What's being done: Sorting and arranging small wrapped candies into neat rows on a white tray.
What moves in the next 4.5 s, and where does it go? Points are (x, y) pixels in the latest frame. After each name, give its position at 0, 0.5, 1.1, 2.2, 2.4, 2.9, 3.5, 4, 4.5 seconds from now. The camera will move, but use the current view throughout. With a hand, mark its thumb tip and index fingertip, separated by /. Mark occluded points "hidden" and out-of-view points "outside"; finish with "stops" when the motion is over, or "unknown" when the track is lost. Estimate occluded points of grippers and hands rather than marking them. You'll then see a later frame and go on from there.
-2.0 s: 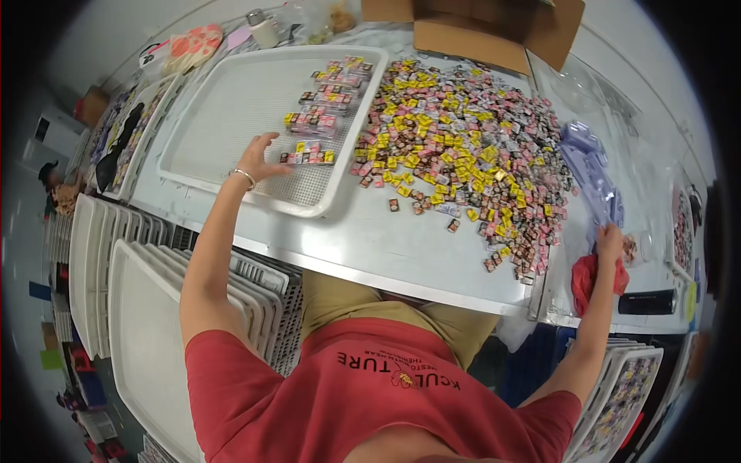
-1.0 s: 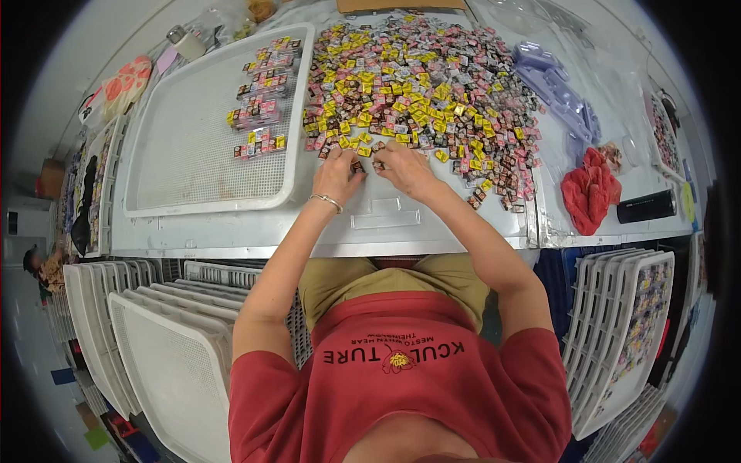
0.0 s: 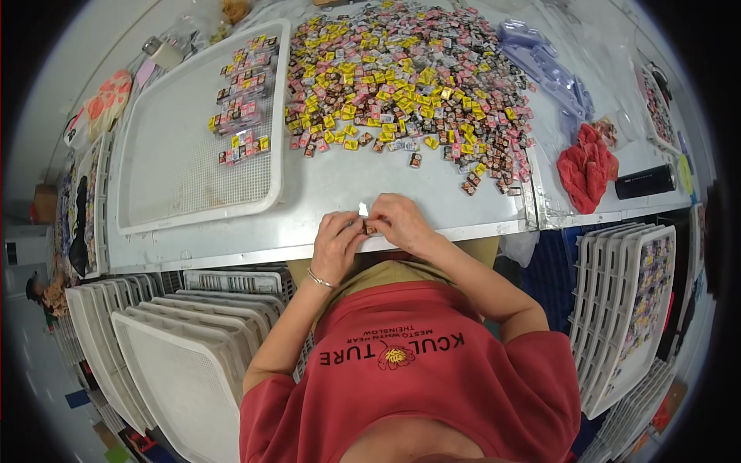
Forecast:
clear plastic blister pack: (375, 225) (410, 199) stops
brown wrapped candy: (365, 227) (385, 211) stops
brown wrapped candy: (372, 227) (396, 207) stops
gray wrapped candy: hidden hidden (398, 150) hidden hidden (400, 201) stops
gray wrapped candy: hidden (394, 144) (425, 140) (396, 203) stops
yellow wrapped candy: hidden hidden hidden (426, 139) (425, 138) (417, 185) (415, 187) (405, 202) (398, 200)
left hand: (361, 236)/(361, 221) (371, 171)/(371, 157) (383, 155)/(385, 149) (385, 226)/(393, 200) (385, 223)/(396, 204) (389, 223)/(387, 198) (391, 223)/(395, 204) (391, 223)/(399, 207) (417, 267)/(417, 250)
right hand: (374, 222)/(375, 217) (400, 152)/(398, 140) (412, 148)/(413, 140) (417, 179)/(416, 177) (427, 139)/(426, 139) (417, 176)/(414, 173) (417, 184)/(409, 175) (402, 195)/(397, 188) (453, 139)/(457, 136)

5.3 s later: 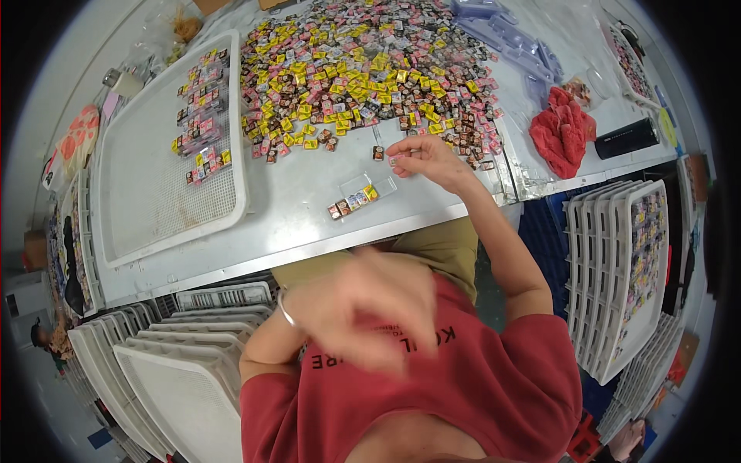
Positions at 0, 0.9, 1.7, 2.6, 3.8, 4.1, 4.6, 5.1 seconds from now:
pink wrapped candy: (395, 163) (368, 190) stops
black wrapped candy: hidden hidden (411, 135) (378, 185) stops
left hand: (406, 345)/(411, 320) (362, 212)/(365, 194) (286, 205)/(288, 198) (369, 218)/(374, 193) (370, 219)/(371, 193) (364, 216)/(367, 193) (320, 165)/(322, 153) (311, 158)/(311, 145)
right hand: (398, 160)/(391, 155) (371, 187)/(370, 184) (408, 144)/(413, 132) (387, 187)/(379, 179) (384, 193)/(377, 180) (384, 189)/(376, 177) (384, 149)/(382, 137) (373, 153)/(374, 149)

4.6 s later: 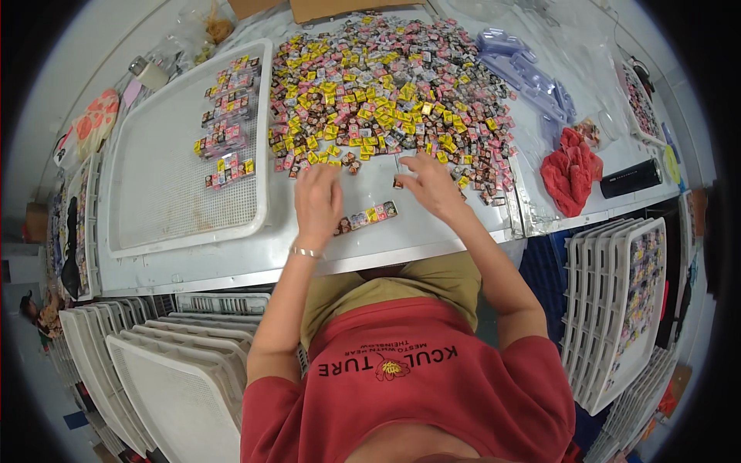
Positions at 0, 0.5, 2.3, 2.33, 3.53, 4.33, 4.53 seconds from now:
clear plastic blister pack: (365, 215) (365, 215) (365, 215) (365, 215) (235, 162) (229, 171) (228, 169)
brown wrapped candy: (398, 182) (397, 184) (366, 203) (367, 204) hidden hidden hidden
yellow wrapped candy: hidden (332, 173) (351, 208) (351, 208) hidden hidden hidden
left hand: (341, 185)/(343, 174) (331, 177)/(333, 165) (363, 234)/(360, 208) (363, 235)/(360, 208) (205, 176)/(205, 171) (203, 177)/(204, 183) (208, 178)/(210, 189)
right hand: (403, 176)/(402, 164) (392, 179)/(393, 176) (370, 201)/(369, 197) (371, 201)/(370, 197) (279, 142)/(275, 135) (352, 202)/(346, 201) (358, 216)/(351, 213)

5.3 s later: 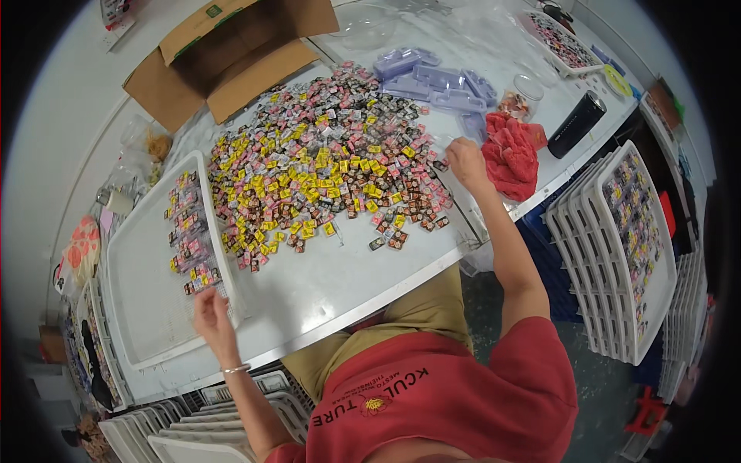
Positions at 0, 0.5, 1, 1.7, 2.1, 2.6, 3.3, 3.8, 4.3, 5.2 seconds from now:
clear plastic blister pack: (452, 146) (325, 285) (308, 295) stops
yellow wrapped candy: hidden (330, 225) (335, 224) (308, 283) hidden hidden (307, 283) (306, 285) stops
brown wrapped candy: hidden (300, 242) (298, 238) (286, 281) (289, 273) (295, 275) (296, 278) hidden hidden (313, 285)
gray wrapped candy: hidden hidden hidden hidden hidden hidden hidden hidden (302, 198) (328, 261)
left hand: (218, 294)/(215, 289) (281, 259)/(281, 254) (304, 240)/(295, 232) (287, 281)/(286, 274) (279, 273)/(285, 265) (294, 276)/(296, 268) (290, 280)/(293, 276) (320, 300)/(313, 280) (324, 302)/(314, 280) (260, 225)/(254, 215)
right hand: (446, 151)/(451, 146) (342, 294)/(341, 291) (332, 231)/(332, 221) (309, 292)/(302, 279) (300, 263)/(293, 256) (310, 270)/(303, 264) (306, 271)/(305, 268) (323, 274)/(321, 274) (313, 214)/(309, 208) (333, 262)/(329, 256)

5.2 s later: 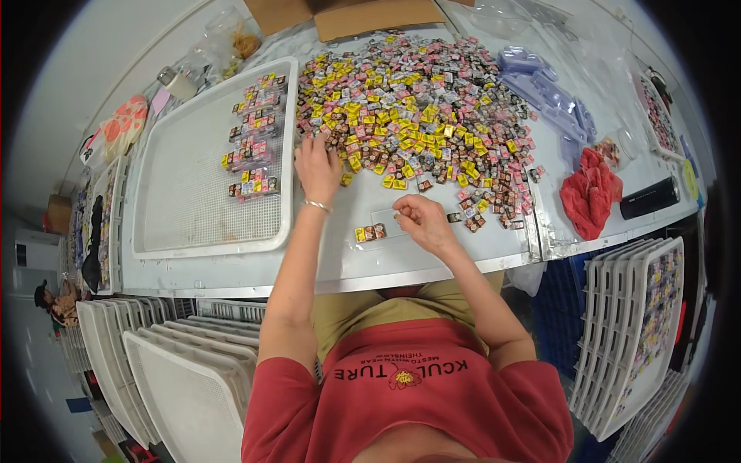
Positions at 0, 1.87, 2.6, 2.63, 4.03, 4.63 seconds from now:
gray wrapped candy: (397, 214) (382, 235) stops
pink wrapped candy: hidden (464, 187) (405, 227) (400, 230) stops
brown wrapped candy: hidden hidden hidden hidden (460, 173) (408, 218)
left hand: (336, 152)/(333, 141) (385, 237)/(380, 231) (393, 259)/(396, 231) (391, 259)/(394, 230) (478, 417)/(463, 404) (376, 257)/(378, 232)
right hand: (399, 218)/(398, 210) (461, 190)/(463, 176) (411, 238)/(407, 218) (416, 226)/(412, 206) (460, 181)/(459, 169) (412, 216)/(412, 208)

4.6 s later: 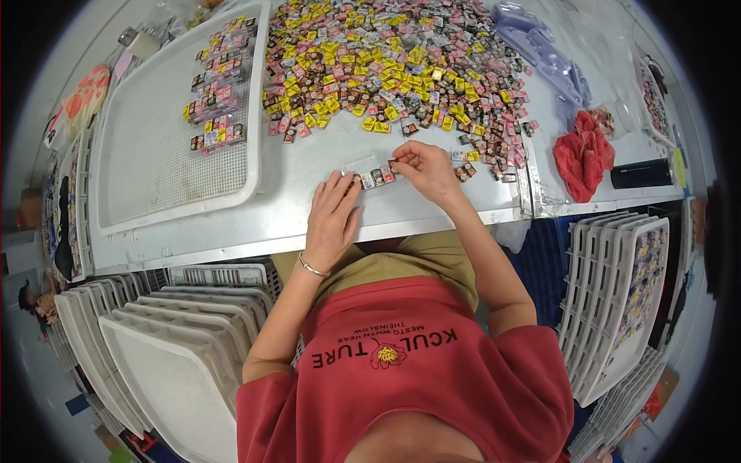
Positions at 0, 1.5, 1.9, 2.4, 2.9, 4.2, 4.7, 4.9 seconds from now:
gray wrapped candy: hidden hidden (432, 131) (344, 171) (356, 165) stops
left hand: (357, 210)/(359, 182) (368, 203)/(365, 166) (321, 200)/(316, 178) (350, 202)/(342, 179) (345, 194)/(340, 174) (360, 199)/(355, 168) (315, 175)/(318, 160) (299, 170)/(304, 156)
right hand: (396, 164)/(396, 157) (457, 157)/(456, 145) (433, 138)/(428, 129) (350, 165)/(350, 161) (463, 112)/(462, 106) (368, 159)/(370, 156) (416, 109)/(416, 107) (386, 115)/(386, 113)

